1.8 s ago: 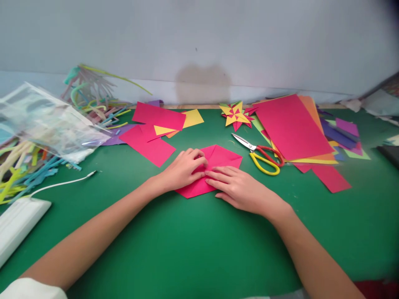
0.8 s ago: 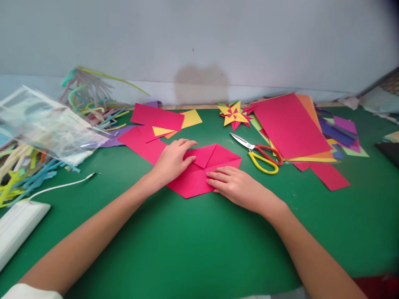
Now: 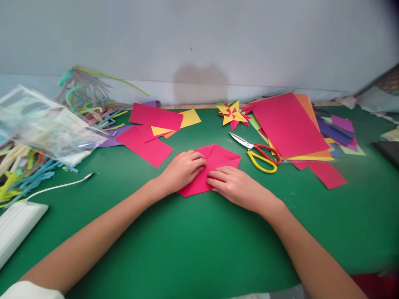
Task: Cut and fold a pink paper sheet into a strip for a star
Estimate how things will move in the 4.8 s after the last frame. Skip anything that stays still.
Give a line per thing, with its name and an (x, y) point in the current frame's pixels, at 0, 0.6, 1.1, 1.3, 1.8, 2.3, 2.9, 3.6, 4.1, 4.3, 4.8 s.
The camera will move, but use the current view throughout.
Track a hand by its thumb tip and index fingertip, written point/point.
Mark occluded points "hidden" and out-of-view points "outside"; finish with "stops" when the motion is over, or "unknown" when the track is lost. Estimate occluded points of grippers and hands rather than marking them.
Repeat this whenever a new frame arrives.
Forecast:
left hand: (203, 167)/(207, 168) (201, 165)/(205, 169) (203, 168)/(204, 168) (203, 168)/(204, 168) (203, 168)/(204, 168) (204, 168)/(204, 168) (206, 164)/(205, 167) (206, 169)/(208, 165) (202, 164)/(207, 162) (202, 163)/(209, 161) (196, 189)/(206, 177)
right hand: (214, 189)/(209, 185) (219, 189)/(208, 186) (215, 190)/(206, 185) (216, 189)/(207, 187) (217, 191)/(207, 187) (221, 180)/(214, 182) (214, 166)/(210, 168) (207, 188)/(204, 171) (207, 193)/(206, 172) (204, 196)/(203, 173) (204, 197)/(203, 173)

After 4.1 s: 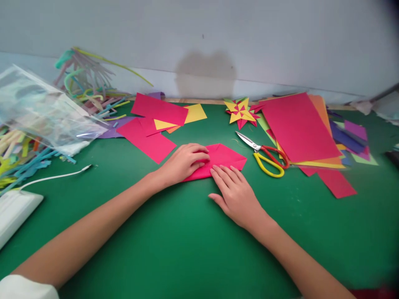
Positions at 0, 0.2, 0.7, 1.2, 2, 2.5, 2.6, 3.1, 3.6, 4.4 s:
left hand: (205, 163)/(211, 161) (206, 161)/(213, 160) (197, 189)/(209, 177) (200, 193)/(206, 175) (198, 193)/(201, 176) (199, 193)/(201, 175) (199, 193)/(201, 176) (200, 194)/(201, 175) (201, 196)/(201, 177) (206, 193)/(206, 171)

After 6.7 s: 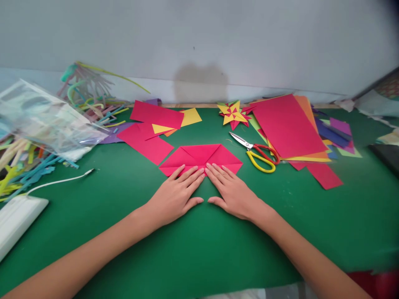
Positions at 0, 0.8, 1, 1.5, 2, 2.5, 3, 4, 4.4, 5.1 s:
left hand: (203, 200)/(208, 175) (176, 207)/(178, 185) (182, 201)/(184, 186) (200, 203)/(204, 178) (175, 208)/(183, 182) (196, 190)/(201, 177) (198, 197)/(204, 177) (199, 198)/(205, 177) (200, 199)/(206, 176) (178, 199)/(183, 179)
right hand: (207, 200)/(205, 169) (208, 199)/(205, 169) (208, 199)/(204, 170) (208, 198)/(205, 169) (208, 198)/(205, 169) (208, 198)/(204, 170) (208, 199)/(204, 172) (245, 187)/(237, 176) (212, 198)/(205, 174) (212, 200)/(205, 173)

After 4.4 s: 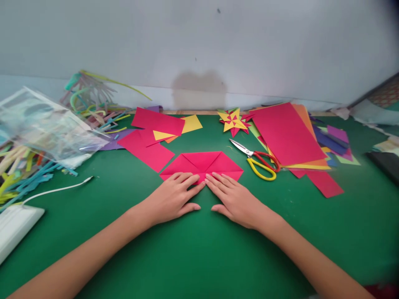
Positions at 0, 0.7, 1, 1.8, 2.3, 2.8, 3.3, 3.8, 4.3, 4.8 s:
folded pink paper sheet: (202, 169) (202, 169) (202, 169) (201, 172) (200, 188) (215, 188) (208, 183) (209, 184) (209, 180) (208, 179)
left hand: (201, 208)/(207, 183) (179, 207)/(184, 187) (172, 209)/(175, 190) (200, 198)/(207, 184) (200, 190)/(200, 179) (202, 185)/(211, 172) (199, 182)/(199, 166) (198, 178)/(206, 169) (202, 185)/(211, 177) (208, 181)/(211, 177)
right hand: (213, 206)/(206, 181) (213, 208)/(206, 181) (214, 208)/(206, 181) (214, 203)/(204, 185) (214, 197)/(208, 183) (217, 184)/(210, 179) (220, 187)/(214, 170) (227, 184)/(218, 170) (221, 203)/(213, 190) (223, 195)/(215, 191)

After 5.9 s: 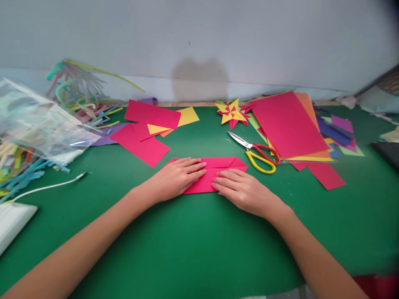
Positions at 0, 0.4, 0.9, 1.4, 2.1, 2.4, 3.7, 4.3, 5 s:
left hand: (195, 180)/(209, 175) (195, 180)/(209, 174) (205, 178)/(208, 172) (205, 176)/(207, 172) (202, 173)/(207, 167) (201, 178)/(208, 171) (195, 185)/(205, 172) (195, 185)/(205, 172) (182, 186)/(193, 170)
right hand: (222, 193)/(210, 188) (223, 189)/(214, 188) (217, 175)/(212, 174) (207, 199)/(204, 175) (200, 205)/(203, 176) (199, 204)/(203, 176) (200, 203)/(202, 176) (204, 201)/(203, 175) (204, 201)/(203, 175)

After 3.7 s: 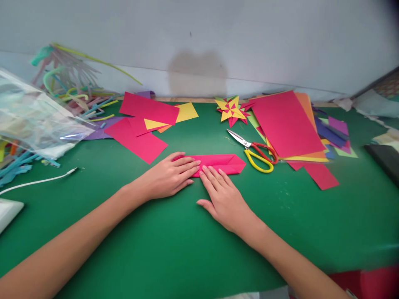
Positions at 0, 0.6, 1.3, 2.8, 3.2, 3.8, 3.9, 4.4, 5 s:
left hand: (192, 182)/(203, 170) (192, 183)/(203, 169) (179, 183)/(191, 168) (179, 187)/(189, 170) (180, 190)/(191, 172) (184, 194)/(193, 170) (184, 194)/(193, 169) (183, 193)/(193, 170) (192, 189)/(195, 170)

